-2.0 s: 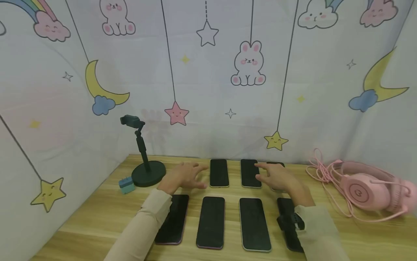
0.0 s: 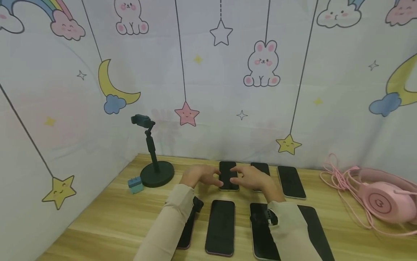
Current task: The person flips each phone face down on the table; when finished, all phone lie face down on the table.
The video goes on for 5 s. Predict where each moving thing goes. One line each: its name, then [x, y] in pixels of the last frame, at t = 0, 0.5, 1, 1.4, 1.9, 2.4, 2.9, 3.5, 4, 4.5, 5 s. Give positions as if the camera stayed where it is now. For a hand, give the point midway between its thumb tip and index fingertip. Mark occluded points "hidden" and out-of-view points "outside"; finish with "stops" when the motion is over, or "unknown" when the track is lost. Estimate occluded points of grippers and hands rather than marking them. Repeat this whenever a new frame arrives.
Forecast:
left hand: [218, 178] [222, 178] [223, 179] [225, 181] [226, 182] [229, 178] [232, 171] [229, 168] [225, 167] [218, 174] [213, 177]

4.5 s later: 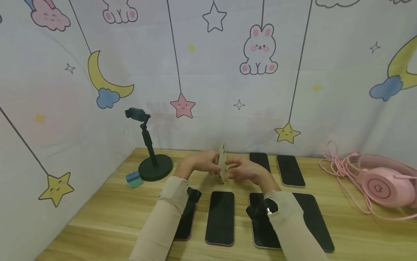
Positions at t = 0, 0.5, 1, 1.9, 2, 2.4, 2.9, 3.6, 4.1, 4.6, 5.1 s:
left hand: [216, 166] [211, 170] [213, 173] [217, 169] [218, 168] [218, 172] [223, 171] [231, 173] [238, 174] [240, 173] [251, 174]
right hand: [224, 165] [224, 169] [225, 171] [228, 172] [229, 171] [233, 168] [236, 168] [242, 167] [250, 166] [254, 166] [257, 166]

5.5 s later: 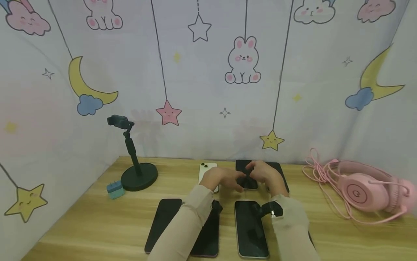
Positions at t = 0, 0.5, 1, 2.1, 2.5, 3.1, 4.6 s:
lavender phone: [246, 174] [246, 173] [245, 176] [242, 172] [241, 171] [239, 170] [237, 171]
left hand: [241, 182] [241, 183] [242, 184] [244, 175] [242, 172] [241, 169] [240, 168]
right hand: [246, 173] [248, 172] [247, 173] [246, 164] [243, 162] [241, 162] [236, 164]

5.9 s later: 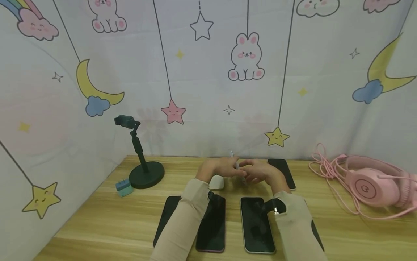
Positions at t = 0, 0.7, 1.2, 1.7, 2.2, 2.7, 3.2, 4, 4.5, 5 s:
lavender phone: [237, 167] [238, 169] [238, 169] [238, 170] [239, 171] [241, 173] [241, 175] [244, 176] stops
left hand: [240, 166] [235, 169] [234, 172] [233, 173] [231, 174] [234, 173] [236, 171] [237, 168] stops
right hand: [236, 167] [237, 168] [237, 168] [237, 168] [238, 168] [243, 169] [244, 170] [247, 171] stops

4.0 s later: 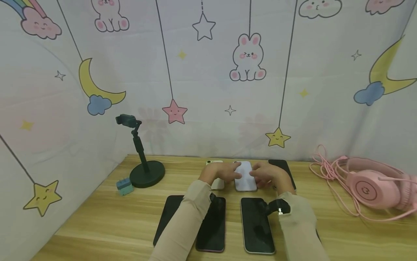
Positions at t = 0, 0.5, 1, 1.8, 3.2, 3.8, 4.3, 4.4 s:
left hand: [238, 168] [238, 168] [240, 168] [248, 174] [274, 181] stops
right hand: [247, 172] [249, 172] [250, 173] [260, 169] [285, 169] [282, 169] stops

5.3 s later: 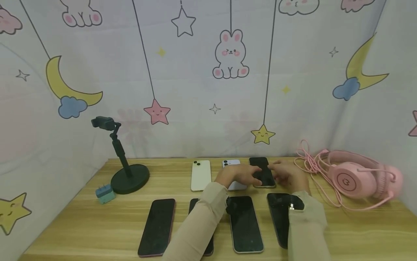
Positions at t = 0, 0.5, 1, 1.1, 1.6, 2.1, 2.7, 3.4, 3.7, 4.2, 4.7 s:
right hand: [266, 166] [268, 165] [264, 160] [263, 158] [259, 158] [257, 163] [256, 164] [262, 170] [264, 172] [266, 170] [267, 169]

